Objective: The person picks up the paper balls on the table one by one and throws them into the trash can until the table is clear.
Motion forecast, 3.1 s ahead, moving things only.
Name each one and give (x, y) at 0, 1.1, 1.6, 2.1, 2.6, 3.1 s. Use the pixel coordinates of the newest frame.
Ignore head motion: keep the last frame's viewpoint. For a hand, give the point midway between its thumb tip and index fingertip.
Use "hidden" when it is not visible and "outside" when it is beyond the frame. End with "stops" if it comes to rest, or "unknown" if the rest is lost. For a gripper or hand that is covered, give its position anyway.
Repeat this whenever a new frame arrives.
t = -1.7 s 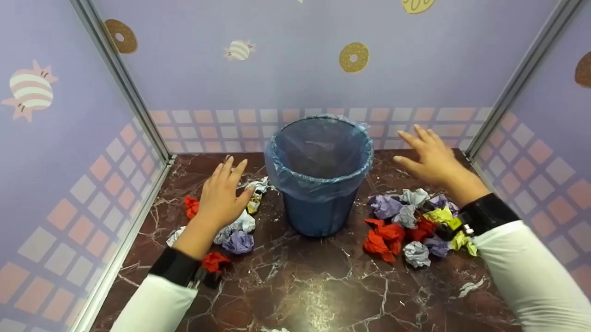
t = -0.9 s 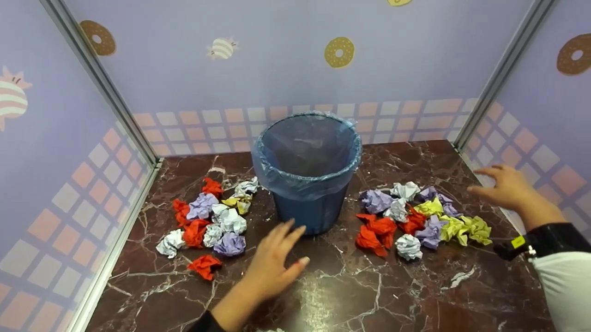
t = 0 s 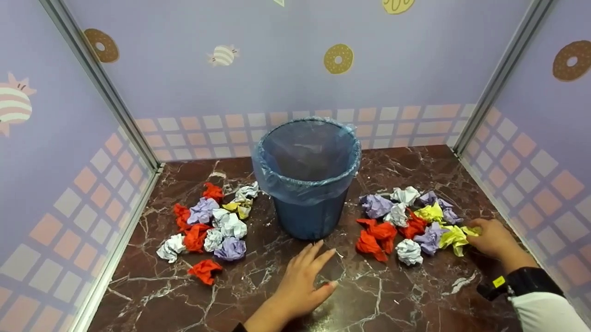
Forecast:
yellow crumpled paper ball: (472, 231) (474, 235) (474, 235) (487, 213) (481, 167) (438, 106)
left hand: (332, 262) (330, 262) (329, 261) (324, 256) (306, 247) (273, 232)
right hand: (463, 227) (467, 232) (469, 232) (475, 211) (468, 167) (429, 108)

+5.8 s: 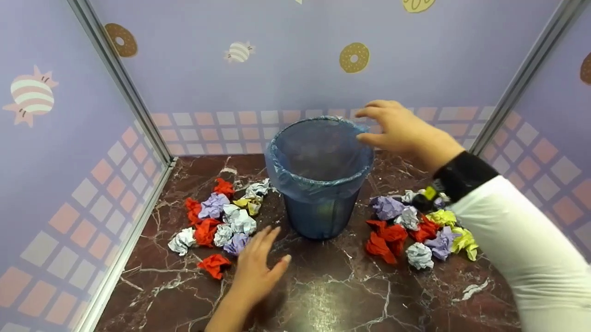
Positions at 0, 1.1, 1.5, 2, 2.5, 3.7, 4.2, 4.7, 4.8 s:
yellow crumpled paper ball: (464, 242) (464, 242) (464, 242) (465, 241) (463, 240) (468, 232) (471, 191) (452, 144) (444, 136)
left hand: (282, 237) (340, 259) (342, 261) (339, 264) unknown
right hand: (353, 124) (447, 181) (455, 216) (451, 232) (451, 238) (457, 235) (460, 194) (442, 149) (433, 141)

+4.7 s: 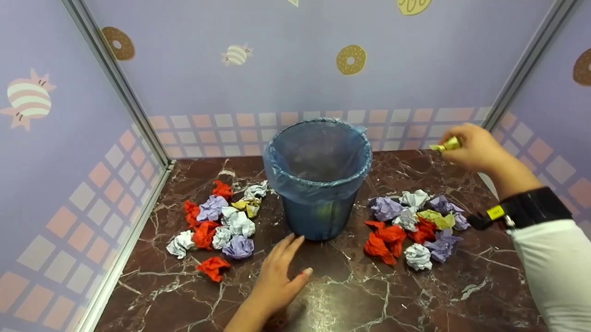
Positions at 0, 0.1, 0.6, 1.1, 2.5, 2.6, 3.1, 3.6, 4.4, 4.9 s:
yellow crumpled paper ball: (448, 145) (440, 137) (377, 113) (324, 138) hidden hidden hidden hidden hidden hidden
left hand: (305, 249) (302, 247) (282, 240) (260, 241) (264, 239) (269, 239) (306, 247) (341, 258) unknown
right hand: (438, 149) (430, 142) (370, 118) (321, 141) (317, 140) (325, 137) (389, 130) (443, 154) (447, 210) (448, 219)

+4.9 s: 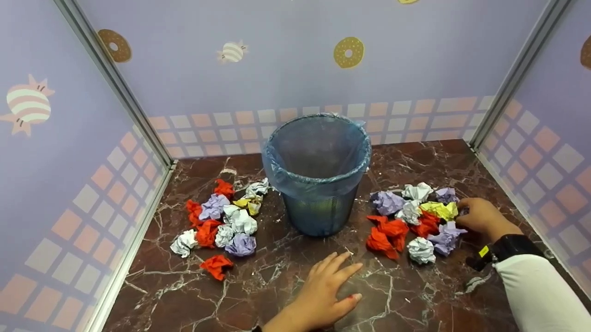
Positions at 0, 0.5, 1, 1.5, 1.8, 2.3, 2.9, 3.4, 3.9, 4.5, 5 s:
purple crumpled paper ball: (464, 211) (466, 214) (468, 212) (479, 196) (478, 169) (446, 122) (349, 113) (308, 143) hidden hidden hidden
left hand: (358, 276) (358, 276) (357, 276) (353, 273) (348, 269) (333, 254) (297, 239) (278, 242) (280, 241) (289, 240) (323, 240)
right hand: (453, 211) (455, 215) (458, 215) (467, 203) (464, 176) (431, 130) (345, 120) (309, 148) (297, 153) (329, 128) (400, 116)

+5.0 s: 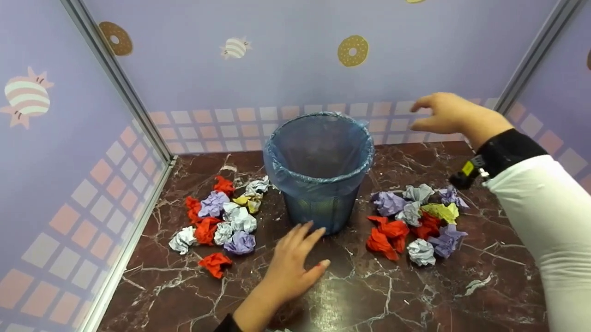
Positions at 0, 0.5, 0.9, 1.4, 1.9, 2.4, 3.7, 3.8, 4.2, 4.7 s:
purple crumpled paper ball: (452, 196) (452, 196) (452, 196) (448, 189) (452, 194) (454, 193) (395, 96) (379, 96) (336, 112) (327, 117)
left hand: (323, 241) (354, 260) (354, 270) (354, 273) unknown

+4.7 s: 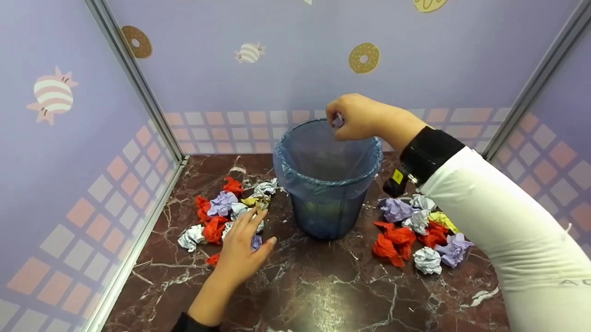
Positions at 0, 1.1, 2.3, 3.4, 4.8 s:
yellow crumpled paper ball: (443, 221) hidden (445, 224) (451, 222) (445, 117)
left hand: (269, 220) (307, 234) (351, 263) (348, 263) (286, 228)
right hand: (333, 127) (398, 137) (441, 217) (449, 224) (434, 122)

